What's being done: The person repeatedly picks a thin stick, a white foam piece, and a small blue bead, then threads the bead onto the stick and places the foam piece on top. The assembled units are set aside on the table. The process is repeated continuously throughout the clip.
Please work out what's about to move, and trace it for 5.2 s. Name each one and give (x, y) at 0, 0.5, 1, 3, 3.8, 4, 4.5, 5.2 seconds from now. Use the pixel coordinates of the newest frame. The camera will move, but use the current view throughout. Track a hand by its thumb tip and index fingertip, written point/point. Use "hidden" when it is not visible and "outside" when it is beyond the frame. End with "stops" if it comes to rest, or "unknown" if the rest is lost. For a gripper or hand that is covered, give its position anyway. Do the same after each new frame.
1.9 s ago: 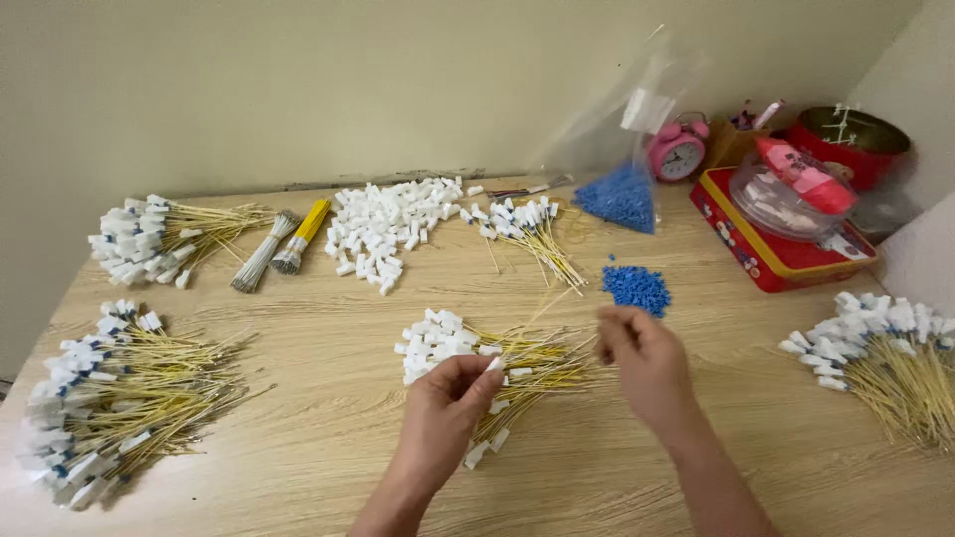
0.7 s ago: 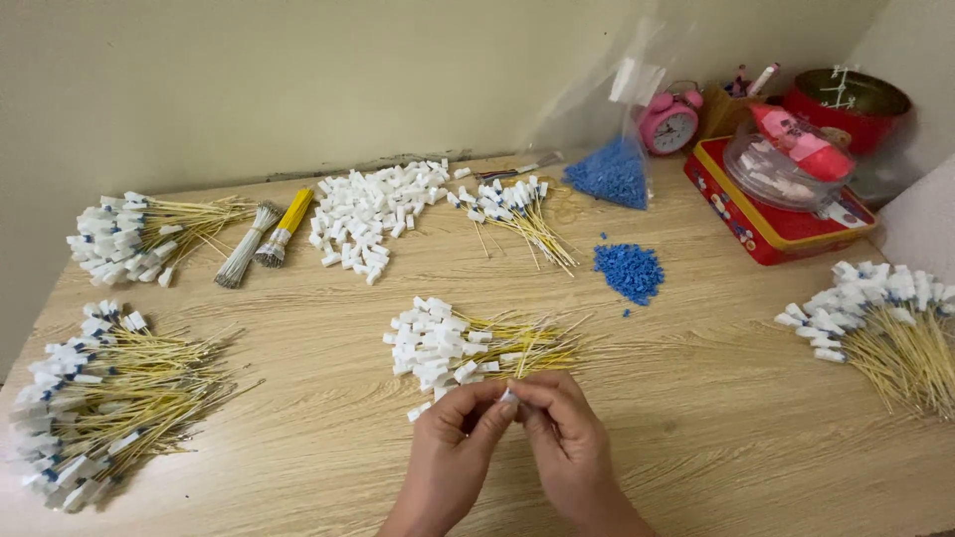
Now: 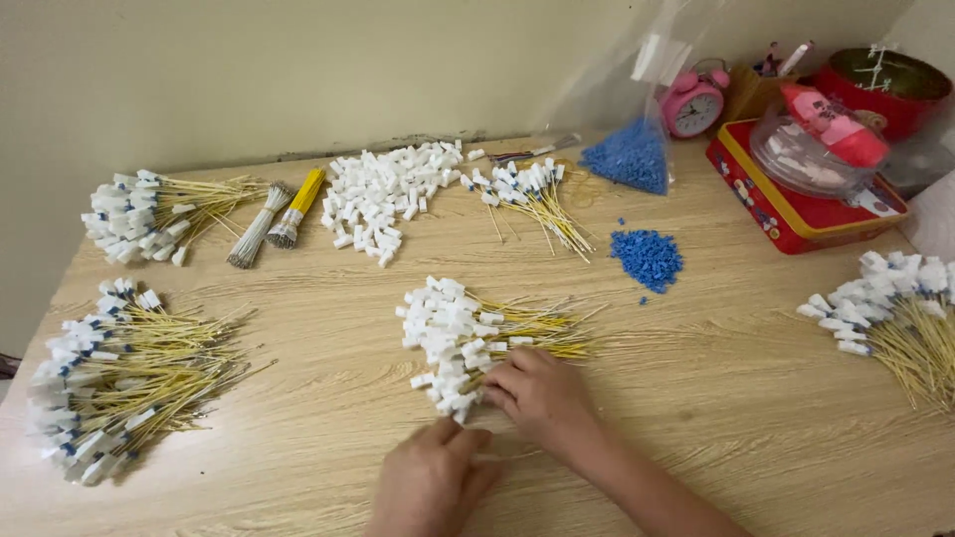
white-tipped yellow stick: (496, 469) (479, 459) stops
white-tipped yellow stick: hidden hidden (467, 368) (478, 389) (496, 400) (494, 401) (474, 440) (474, 440)
left hand: (491, 468)/(485, 440) (462, 341)/(456, 324) (468, 380)/(456, 360) (483, 407)/(482, 391) (498, 415)/(500, 391) (497, 415)/(498, 390) (481, 420)/(477, 381) (477, 338)/(473, 320)
right hand: (487, 396)/(493, 384) (618, 307)/(626, 299) (633, 311)/(641, 307) unknown

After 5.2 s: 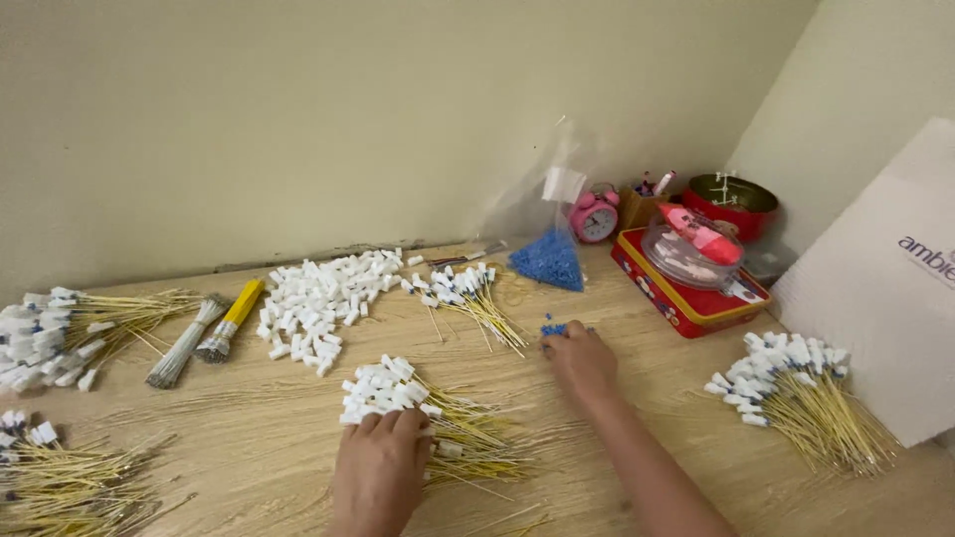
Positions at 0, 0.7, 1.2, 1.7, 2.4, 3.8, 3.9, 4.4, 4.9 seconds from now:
white-tipped yellow stick: hidden (445, 447) (449, 451) (464, 465) (468, 468) (411, 525) (411, 525) (411, 525) hidden
white-tipped yellow stick: hidden hidden hidden hidden hidden hidden hidden (428, 390) (467, 436)
small blue bead: hidden (526, 416) (505, 435) (481, 456) (474, 463) hidden hidden hidden hidden
small blue bead: hidden hidden hidden hidden hidden hidden hidden (502, 389) (484, 441)
left hand: (423, 440)/(419, 421) (442, 458)/(447, 447) (449, 462)/(453, 454) (465, 481)/(471, 463) (469, 484)/(472, 466) (433, 410)/(432, 409) (435, 406)/(434, 408) (433, 400)/(425, 385) (469, 451)/(474, 435)
right hand: (548, 353)/(543, 344) (538, 415)/(528, 406) (557, 401)/(552, 396) (488, 467)/(481, 447) (482, 479)/(474, 458) (484, 414)/(482, 404) (485, 414)/(483, 405) (510, 395)/(501, 393) (498, 443)/(482, 440)

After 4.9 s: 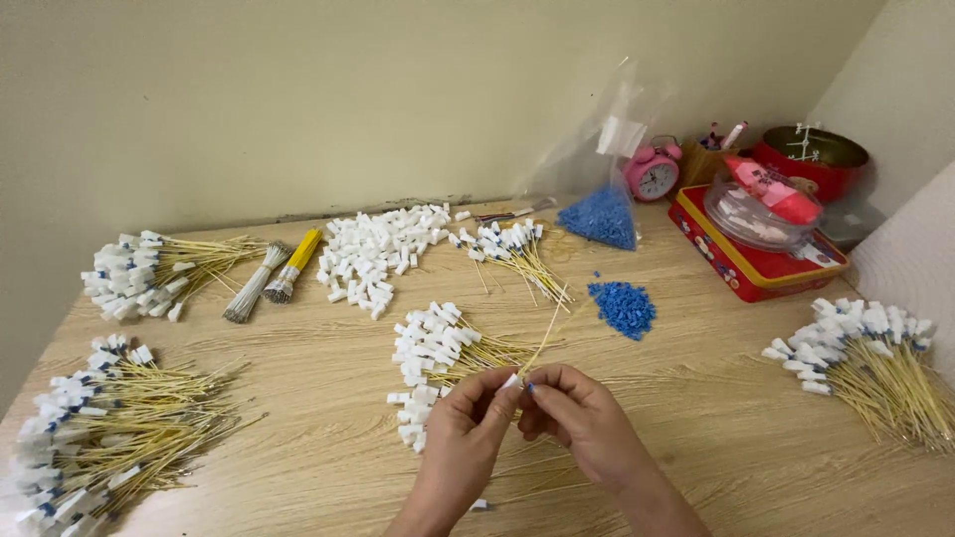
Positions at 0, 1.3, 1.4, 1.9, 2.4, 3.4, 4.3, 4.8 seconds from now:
white-tipped yellow stick: (512, 382) (515, 394) (519, 396) (522, 401) (517, 396) (498, 506) stops
left hand: (514, 393)/(519, 380) (521, 406)/(523, 391) (523, 409)/(526, 392) (527, 415)/(527, 399) (520, 410)/(522, 394) (477, 470)/(473, 451) (497, 397)/(494, 389) (487, 379)/(491, 365)
right hand: (542, 389)/(527, 386) (544, 398)/(534, 388) (541, 400)/(530, 389) (539, 404)/(530, 392) (531, 420)/(518, 389) (600, 313)/(611, 314) (598, 333)/(603, 327) (599, 343)/(597, 334)

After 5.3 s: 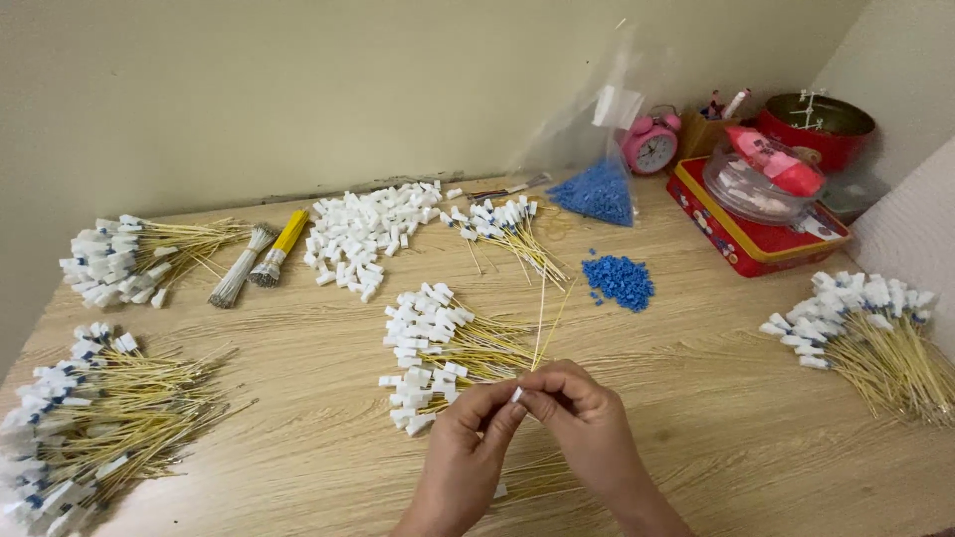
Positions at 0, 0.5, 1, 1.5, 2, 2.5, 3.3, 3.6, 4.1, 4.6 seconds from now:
white-tipped yellow stick: (518, 394) (518, 396) (495, 483) (484, 462) stops
white-tipped yellow stick: hidden hidden hidden hidden (461, 368) (507, 389) (508, 406) (496, 444) (489, 479) (489, 479)
left hand: (520, 407)/(525, 391) (517, 408)/(525, 392) (489, 454)/(488, 429) (455, 376)/(459, 367) (467, 373)/(460, 363) (510, 403)/(514, 387) (509, 418)/(515, 401) (503, 455)/(501, 431) (423, 348)/(419, 331) (441, 347)/(433, 340)
right hand: (527, 399)/(522, 390) (526, 418)/(516, 391) (602, 304)/(606, 296) (594, 304)/(602, 302) (603, 309)/(609, 306) (536, 396)/(530, 382) (524, 422)/(511, 398) (584, 309)/(582, 295) (586, 297)/(591, 294) (564, 368)/(561, 354)

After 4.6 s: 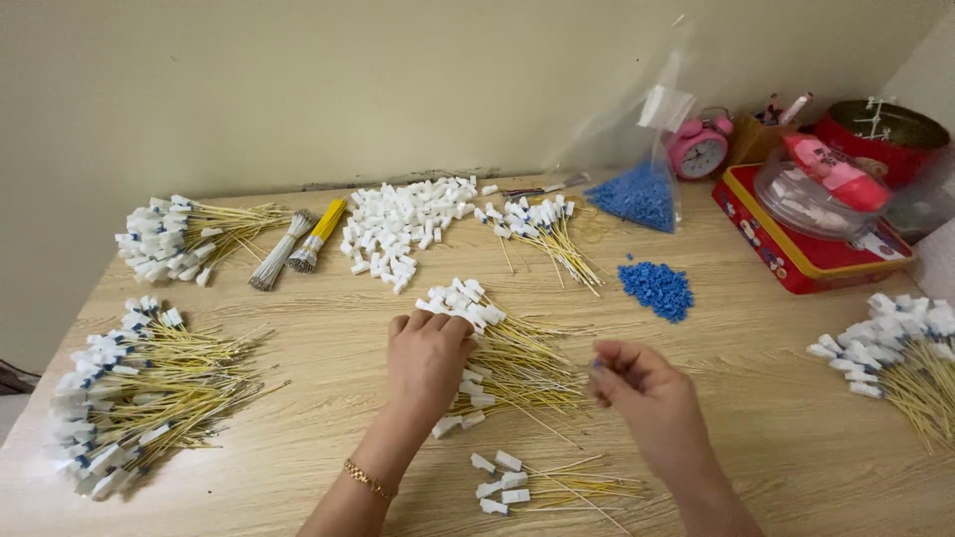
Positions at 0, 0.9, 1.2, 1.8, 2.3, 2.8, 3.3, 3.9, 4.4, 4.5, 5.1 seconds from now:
white-tipped yellow stick: hidden (534, 406) (535, 408) (510, 448) (502, 444) stops
white-tipped yellow stick: hidden hidden hidden hidden hidden hidden hidden (491, 367) (511, 363) (514, 364) (521, 370)
left hand: (473, 342)/(465, 334) (535, 422)/(536, 397) (530, 422)/(533, 399) (504, 460)/(513, 431) (464, 385)/(470, 369) (475, 392)/(475, 378) (473, 367)/(470, 355) (490, 380)/(498, 357) (508, 365)/(523, 364) (510, 370)/(525, 366) (521, 381)/(529, 375)
right hand: (598, 373)/(596, 359) (547, 407)/(539, 391) (544, 424)/(532, 396) (651, 313)/(654, 306) (636, 302)/(652, 306) (634, 301)/(645, 302) (651, 301)/(655, 295) (649, 310)/(650, 307) (670, 320)/(667, 313) (668, 324)/(664, 316) (612, 303)/(626, 303)

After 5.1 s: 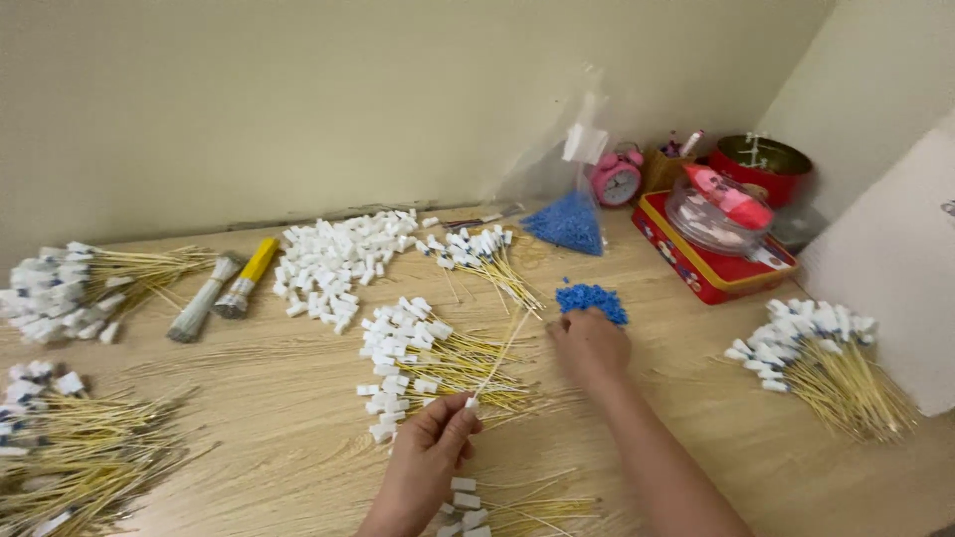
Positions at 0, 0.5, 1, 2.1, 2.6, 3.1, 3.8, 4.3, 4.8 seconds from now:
white-tipped yellow stick: (472, 403) (463, 404) (485, 420) (480, 423) (486, 435) (487, 430) (483, 438) (468, 486) hidden
left hand: (472, 414)/(480, 406) (470, 413)/(468, 402) (490, 437)/(490, 418) (485, 441)/(480, 408) (497, 451)/(496, 422) (486, 447)/(487, 419) (481, 450)/(485, 426) (469, 498)/(477, 473) (426, 468)/(420, 449)
right hand: (552, 326)/(565, 325) (539, 386)/(531, 380) (507, 416)/(497, 408) (516, 421)/(511, 413) (502, 429)/(504, 419) (501, 439)/(495, 421) (502, 452)/(492, 435) (582, 354)/(589, 345) (565, 349)/(570, 344)

